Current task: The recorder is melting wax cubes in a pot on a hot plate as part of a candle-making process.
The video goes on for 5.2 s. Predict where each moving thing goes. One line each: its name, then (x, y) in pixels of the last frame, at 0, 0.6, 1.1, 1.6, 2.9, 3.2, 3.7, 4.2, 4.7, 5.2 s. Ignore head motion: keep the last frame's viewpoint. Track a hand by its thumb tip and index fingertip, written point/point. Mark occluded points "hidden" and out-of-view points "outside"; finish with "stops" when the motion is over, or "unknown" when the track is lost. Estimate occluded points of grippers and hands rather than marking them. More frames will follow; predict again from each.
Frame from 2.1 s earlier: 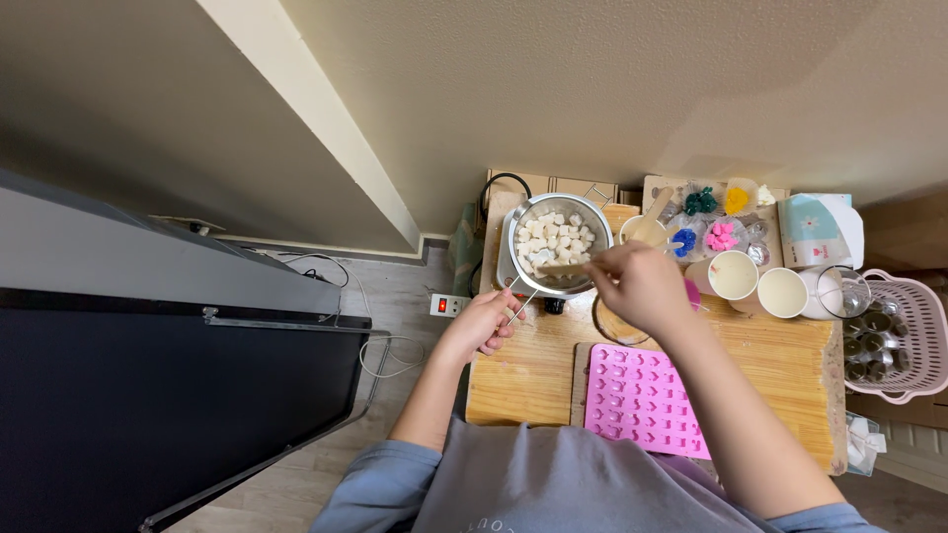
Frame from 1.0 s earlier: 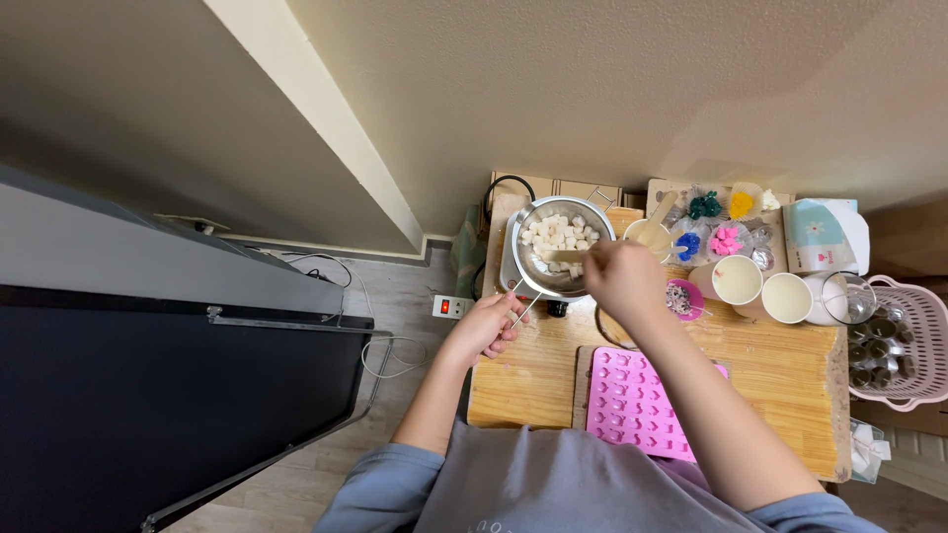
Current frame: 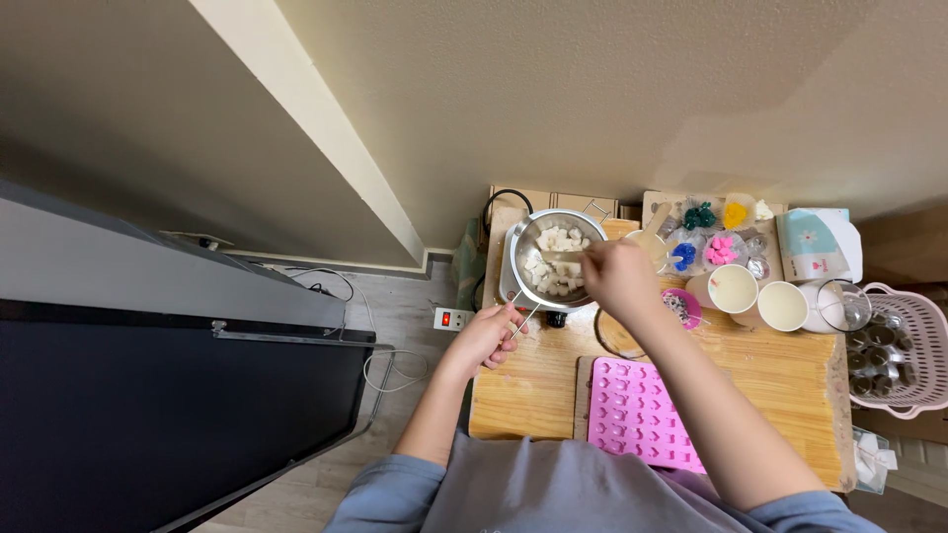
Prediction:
wooden stirring stick: (564, 256) (562, 267) (589, 245) (563, 280) (576, 255) (552, 280) (546, 258) (551, 253) (558, 237) (580, 281)
right hand: (583, 258)/(589, 263) (587, 273)/(592, 273) (606, 256)/(612, 260) (590, 286)/(593, 284) (598, 263)/(600, 262) (572, 286)/(576, 284) (565, 267)/(570, 270) (567, 253)/(575, 255) (580, 236)/(588, 239) (603, 276)/(603, 273)

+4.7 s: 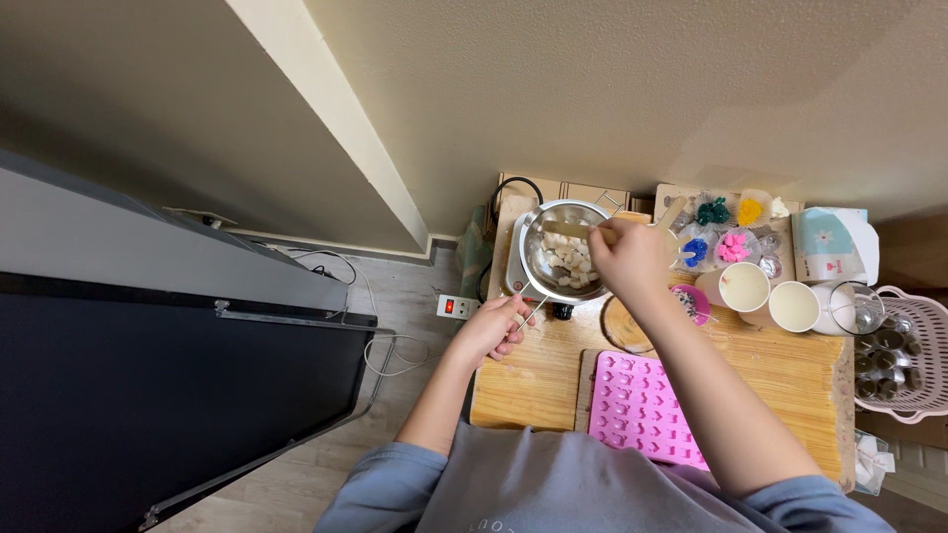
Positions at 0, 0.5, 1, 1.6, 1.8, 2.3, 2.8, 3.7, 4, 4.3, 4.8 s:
wooden stirring stick: (569, 230) (590, 275) (600, 276) (604, 250) (591, 262) (602, 245) (615, 249) (576, 250) (584, 262) (589, 274) (595, 263)
right hand: (591, 229)/(599, 233) (614, 271)/(614, 268) (622, 274)/(625, 269) (631, 253)/(615, 250) (618, 271)/(616, 270) (627, 258)/(632, 262) (634, 262)/(646, 273) (610, 268)/(602, 262) (612, 274)/(614, 271) (611, 278)/(616, 281) (620, 272)/(620, 274)

